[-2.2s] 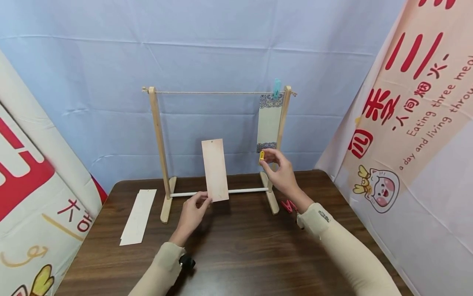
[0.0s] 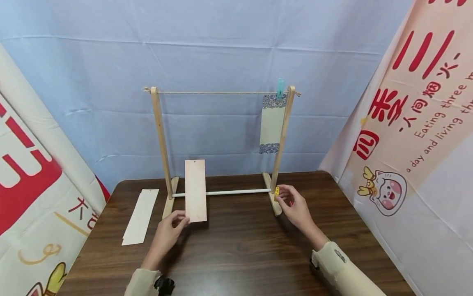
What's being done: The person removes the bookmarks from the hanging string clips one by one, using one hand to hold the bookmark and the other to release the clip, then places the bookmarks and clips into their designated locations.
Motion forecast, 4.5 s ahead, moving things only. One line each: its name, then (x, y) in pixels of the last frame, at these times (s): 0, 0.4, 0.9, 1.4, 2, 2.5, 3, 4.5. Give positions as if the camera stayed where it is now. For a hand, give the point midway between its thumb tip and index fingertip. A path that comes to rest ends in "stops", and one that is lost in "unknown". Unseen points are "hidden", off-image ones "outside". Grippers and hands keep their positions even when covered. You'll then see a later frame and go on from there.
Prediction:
pale pink bookmark: (195, 191) (189, 196) (178, 203) (172, 208) (160, 211) (151, 212) (144, 212) (140, 216)
yellow clip: (277, 192) (282, 196) (288, 201) (291, 205) (294, 208) (294, 210) (295, 211) (295, 215)
left hand: (195, 216) (187, 221) (176, 228) (168, 234) (153, 236) (144, 237) (137, 238) (130, 234)
right hand: (282, 192) (287, 197) (293, 202) (296, 206) (299, 207) (300, 211) stops

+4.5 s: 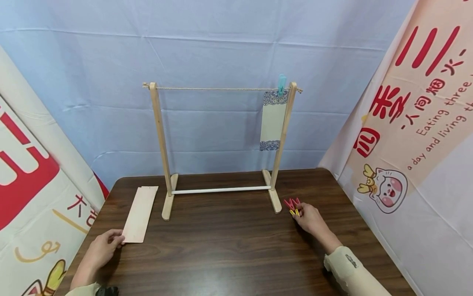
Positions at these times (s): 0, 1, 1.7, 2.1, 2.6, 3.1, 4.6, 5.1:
left hand: (129, 232) (126, 238) (125, 241) (126, 237) (135, 228) (147, 218) (173, 200) (181, 196)
right hand: (301, 211) (301, 211) (300, 212) (299, 210) (300, 204) (298, 200) (294, 185) (292, 179)

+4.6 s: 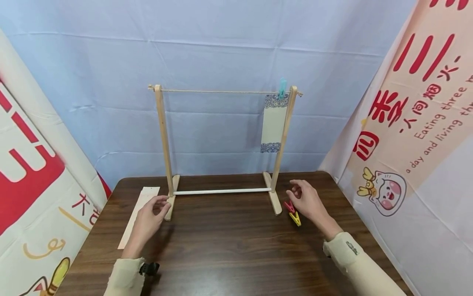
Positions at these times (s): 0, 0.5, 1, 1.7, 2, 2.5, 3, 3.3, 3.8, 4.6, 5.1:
left hand: (174, 200) (183, 196) (192, 195) (203, 190) (207, 188) (217, 184) (223, 181) (227, 180) (235, 178) (243, 173) (246, 169)
right hand: (294, 187) (293, 181) (292, 176) (288, 168) (288, 165) (287, 161) (288, 156) (288, 153) (287, 147) (287, 135) (288, 126)

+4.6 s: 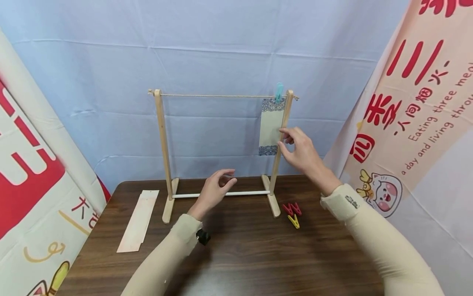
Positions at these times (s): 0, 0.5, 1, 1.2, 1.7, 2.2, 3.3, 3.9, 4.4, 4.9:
left hand: (242, 176) (245, 172) (250, 168) (252, 165) (256, 162) (258, 159) (264, 157) (267, 158) stops
right hand: (284, 138) (285, 129) (285, 120) (285, 116) (287, 105) (287, 95) (285, 86) stops

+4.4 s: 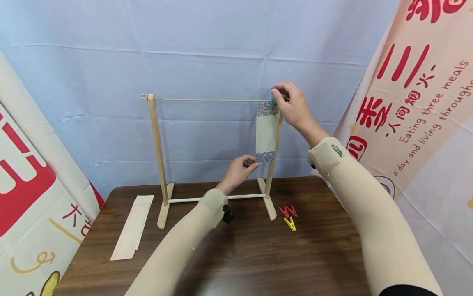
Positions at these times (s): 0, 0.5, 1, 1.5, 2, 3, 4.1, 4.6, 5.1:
cream bookmark with blue patterned ends: (266, 132) (267, 133) (266, 135) (264, 137) (262, 140) (254, 145) (247, 154) (241, 158) (234, 159)
light blue clip: (273, 97) (273, 98) (274, 98) (276, 96) (278, 93) (278, 92) (277, 97) (277, 105) (278, 115)
left hand: (263, 162) (264, 163) (261, 163) (259, 165) (257, 167) (250, 172) (243, 181) (238, 184) (233, 186)
right hand: (277, 89) (277, 90) (277, 91) (280, 89) (281, 86) (282, 85) (282, 94) (283, 102) (284, 111)

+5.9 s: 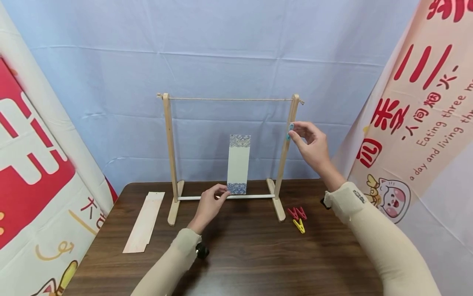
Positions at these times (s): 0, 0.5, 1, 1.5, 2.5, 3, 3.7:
cream bookmark with blue patterned ends: (238, 164) (232, 169) (227, 174) (221, 177) (207, 180) (200, 183) (189, 190)
light blue clip: (290, 132) (290, 142) (290, 152) (291, 161) (296, 177) (298, 183) (300, 192)
left hand: (235, 191) (230, 196) (226, 201) (220, 204) (207, 207) (200, 211) (188, 218)
right hand: (296, 129) (296, 140) (295, 151) (297, 160) (303, 174) (304, 180) (306, 189)

